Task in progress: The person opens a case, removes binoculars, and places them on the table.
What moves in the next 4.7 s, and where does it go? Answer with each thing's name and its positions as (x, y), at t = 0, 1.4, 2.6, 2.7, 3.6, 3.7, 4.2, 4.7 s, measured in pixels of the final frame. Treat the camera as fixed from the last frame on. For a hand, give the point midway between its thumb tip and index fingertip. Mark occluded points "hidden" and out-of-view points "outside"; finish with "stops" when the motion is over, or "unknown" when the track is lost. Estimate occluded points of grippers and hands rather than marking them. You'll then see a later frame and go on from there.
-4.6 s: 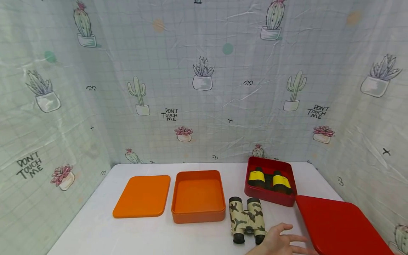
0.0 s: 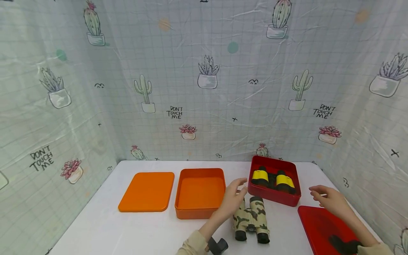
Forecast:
yellow and black binoculars: (272, 180) (272, 179) (272, 179) (272, 179) (273, 177) (274, 176) (282, 172) (295, 171)
left hand: (247, 185) (250, 194) unknown
right hand: (310, 192) (280, 183) (276, 184) (275, 184) (278, 180) (279, 179) (287, 177) (303, 177)

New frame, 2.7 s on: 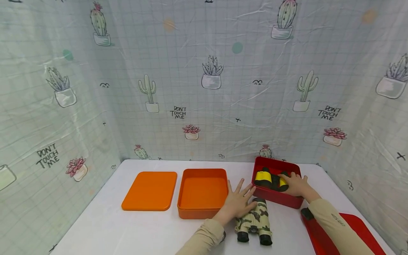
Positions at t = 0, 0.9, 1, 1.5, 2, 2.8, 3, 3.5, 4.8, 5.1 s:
yellow and black binoculars: (275, 181) (276, 178) (278, 178) (286, 174) (299, 173) (320, 180) (324, 182) (328, 182) (323, 188) (323, 190)
right hand: (278, 185) (281, 181) (282, 180) (291, 179) (306, 179) (329, 185) (333, 186) (337, 189) (332, 193) (333, 194)

